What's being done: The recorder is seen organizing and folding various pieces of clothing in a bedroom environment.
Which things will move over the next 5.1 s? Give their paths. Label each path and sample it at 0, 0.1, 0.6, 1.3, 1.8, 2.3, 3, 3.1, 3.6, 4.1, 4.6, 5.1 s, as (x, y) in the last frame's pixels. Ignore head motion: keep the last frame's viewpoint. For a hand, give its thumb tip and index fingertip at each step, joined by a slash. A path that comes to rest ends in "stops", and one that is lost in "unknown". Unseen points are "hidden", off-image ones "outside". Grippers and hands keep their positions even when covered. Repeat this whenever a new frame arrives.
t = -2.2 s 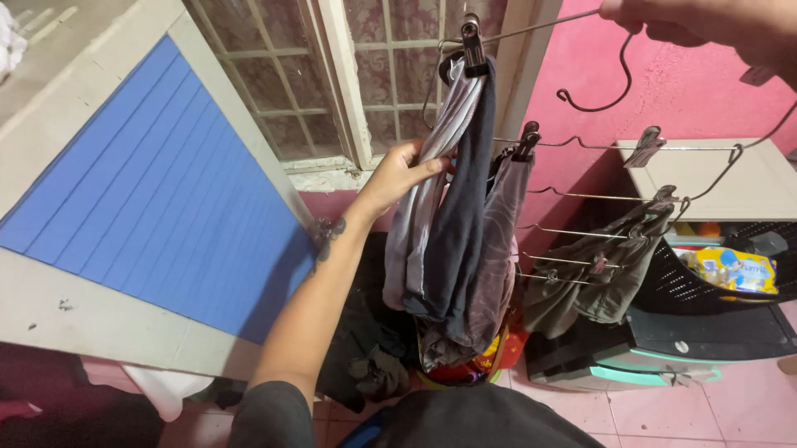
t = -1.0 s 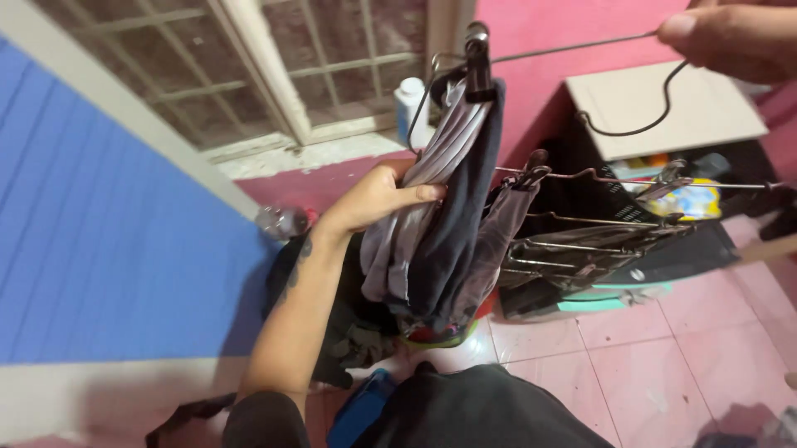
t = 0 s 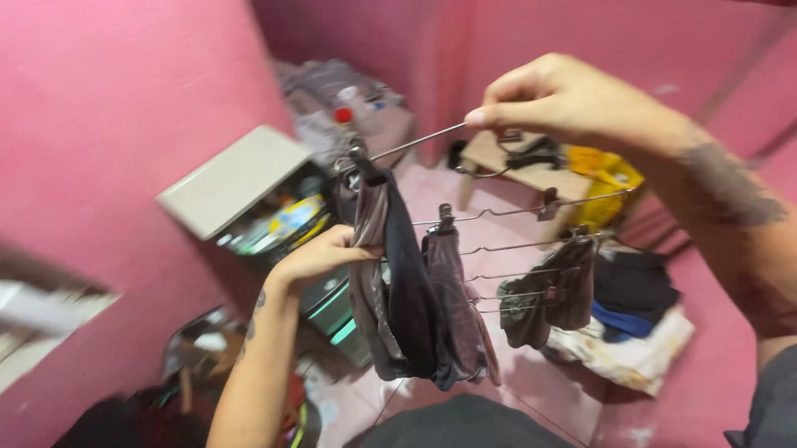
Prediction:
metal multi-tier clip hanger: (498, 218) (523, 189) (534, 98) (521, 28) (519, 11) (451, 6) outside outside outside outside outside outside
light grey underwear: (369, 268) (411, 234) (445, 113) (441, 45) (452, 21) (394, 2) outside outside outside outside outside outside
dark charcoal underwear: (406, 280) (445, 243) (466, 129) (457, 55) (470, 31) (411, 18) outside outside outside outside outside outside
light blue swirl-patterned underwear: (458, 305) (488, 266) (488, 148) (476, 59) (490, 54) (432, 46) (346, 17) outside outside outside outside outside
olive green underwear: (548, 296) (579, 262) (551, 157) (517, 65) (535, 38) (472, 36) (378, 4) outside outside outside outside outside
left hand: (375, 256)/(385, 254) (404, 229)/(413, 229) (455, 129)/(459, 133) (458, 56)/(461, 60) (448, 53)/(449, 57) (393, 52)/(394, 56) (305, 17)/(306, 23) (297, 18)/(296, 24) (254, 2)/(254, 8) outside outside outside
right hand: (476, 121)/(495, 140) (507, 100)/(521, 117) (534, 38)/(544, 52) outside outside outside outside outside outside outside outside outside

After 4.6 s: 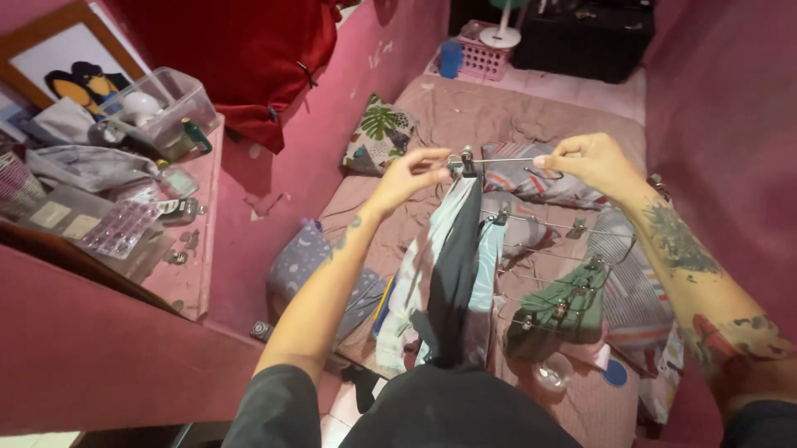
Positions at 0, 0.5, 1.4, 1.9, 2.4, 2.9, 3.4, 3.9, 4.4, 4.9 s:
light grey underwear: (413, 274) (418, 285) (427, 348) stops
dark charcoal underwear: (453, 274) (449, 279) (445, 280) (443, 285) (390, 282) stops
light blue swirl-patterned underwear: (486, 274) (481, 286) (482, 282) (484, 293) (474, 295) (473, 293) (475, 300) hidden hidden hidden
olive green underwear: (558, 317) (551, 323) (557, 318) (557, 309) (564, 312) (564, 313) (568, 305) stops
pink underwear: hidden hidden hidden hidden hidden hidden hidden (517, 284) (491, 279) (465, 300)
left hand: (445, 174)/(448, 153) (463, 166)/(463, 164) (447, 187)/(434, 176) (498, 220)/(500, 209) (500, 213)/(499, 206) (500, 213)/(498, 206) (489, 238)/(483, 232) (466, 258)/(462, 245) (477, 242)/(477, 232) (475, 233)/(476, 213)
right hand: (542, 165)/(548, 173) (530, 171)/(540, 181) (533, 169)/(545, 179) (527, 169)/(536, 178) (525, 168)/(534, 172) (529, 162)/(545, 170) (525, 162)/(539, 171) (542, 153)/(555, 163) (539, 155)/(555, 164) (532, 150)/(541, 158)

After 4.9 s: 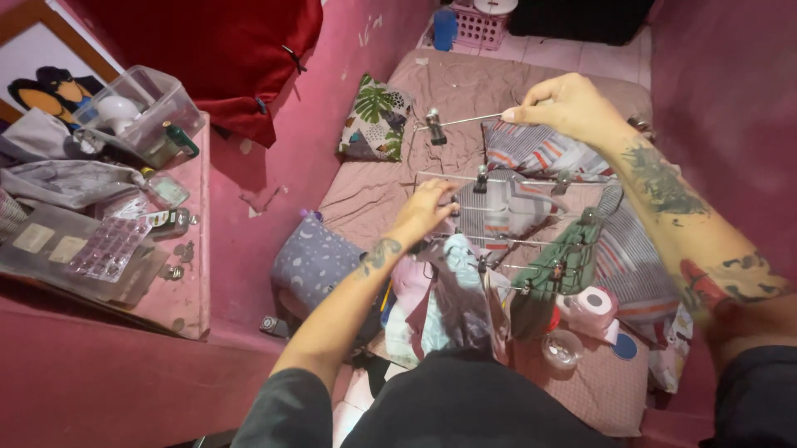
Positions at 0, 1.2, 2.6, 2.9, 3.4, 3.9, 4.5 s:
metal multi-tier clip hanger: (521, 197) (503, 202) (513, 201) (515, 209) (519, 224) (526, 165) (530, 160)
olive green underwear: (554, 276) (551, 292) (550, 341) stops
pale blue printed underwear: (458, 274) (439, 284) (446, 306) (432, 313) (439, 323) (447, 286) (448, 281)
cream underwear: hidden hidden (488, 295) (484, 302) (495, 305) (497, 277) (497, 270)
maroon underwear: hidden hidden hidden hidden (459, 261) (465, 217) (465, 205)
left hand: (458, 207)/(458, 186) (573, 235)/(569, 225) (502, 218)/(488, 210) (509, 221)/(494, 210) (498, 193)/(485, 180) (465, 175)/(460, 160) (470, 162)/(470, 150)
right hand: (508, 116)/(518, 123) (498, 114)/(514, 124) (518, 209)/(506, 163) (521, 228)/(524, 187) (528, 200)/(521, 182) (549, 141)/(542, 124) (556, 131)/(555, 114)

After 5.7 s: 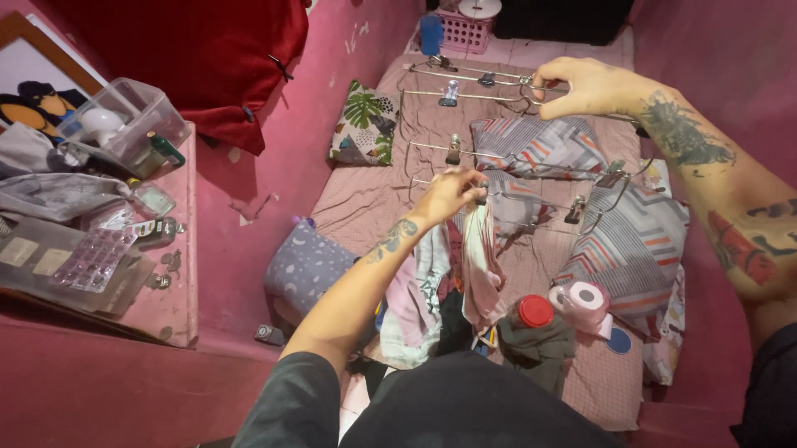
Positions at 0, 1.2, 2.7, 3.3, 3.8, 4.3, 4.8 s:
metal multi-tier clip hanger: (517, 149) (532, 138) (534, 136) (539, 147) (510, 193) (474, 270) (527, 303)
pale blue printed underwear: (430, 280) (435, 274) (428, 259) (421, 324) stops
cream underwear: (481, 261) (476, 287) stops
left hand: (483, 190)/(483, 181) (463, 208)/(452, 194) (444, 181)/(445, 182) (444, 202)/(444, 175) (440, 245)/(441, 237) (462, 290)/(451, 263) (512, 321)/(526, 296)
right hand: (545, 116)/(542, 100) (568, 99)/(565, 79) (580, 94)/(572, 75) (586, 111)/(581, 92) (551, 197)/(509, 192) (508, 285)/(489, 271) (554, 327)/(509, 309)

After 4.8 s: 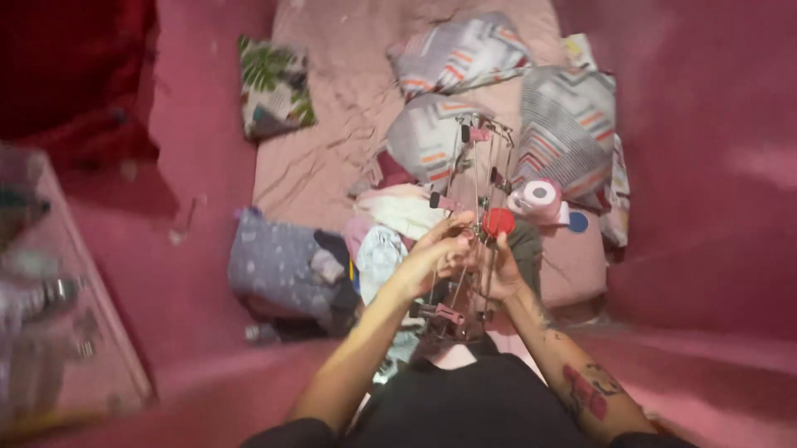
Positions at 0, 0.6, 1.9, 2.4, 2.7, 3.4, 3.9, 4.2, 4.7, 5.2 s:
metal multi-tier clip hanger: (471, 224) (514, 324) outside outside outside outside outside outside outside hidden
light blue swirl-patterned underwear: (398, 355) (398, 355) (398, 355) (398, 355) (398, 355) (398, 355) (540, 412) (567, 410) (629, 415) (533, 325)
left hand: (462, 247)/(469, 217) (478, 305)/(483, 303) outside outside outside outside outside/(570, 442) (616, 438)/(606, 428) outside (562, 374)/(553, 349)
right hand: (503, 237)/(458, 235) (512, 349)/(517, 328) outside outside outside outside outside outside outside (572, 361)/(569, 341)

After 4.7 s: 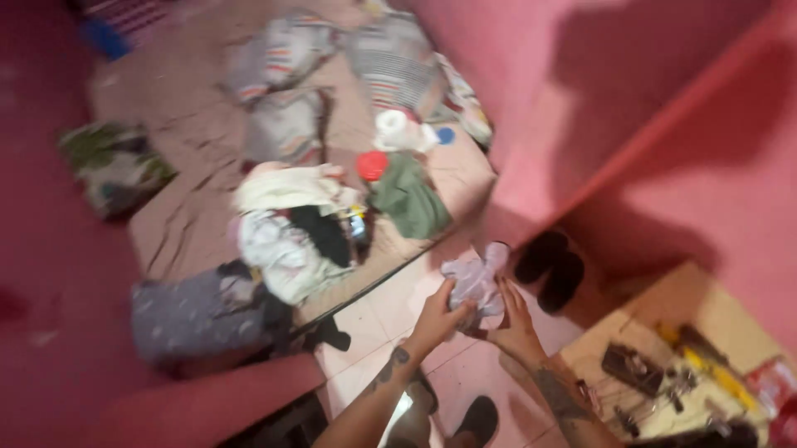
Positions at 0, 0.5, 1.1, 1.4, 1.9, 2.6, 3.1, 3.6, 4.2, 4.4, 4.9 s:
light blue swirl-patterned underwear: (476, 281) (326, 254) (239, 205) (241, 205) (232, 217) (232, 217) hidden hidden hidden hidden hidden
left hand: (472, 303)/(460, 290) (258, 269)/(243, 252) (144, 189)/(124, 186) (143, 190)/(135, 193) (67, 302)/(67, 297) outside outside outside outside outside outside
right hand: (471, 328)/(499, 274) (311, 255)/(308, 240) (185, 179)/(188, 172) (174, 168)/(172, 159) (98, 265)/(91, 270) outside outside outside outside outside outside

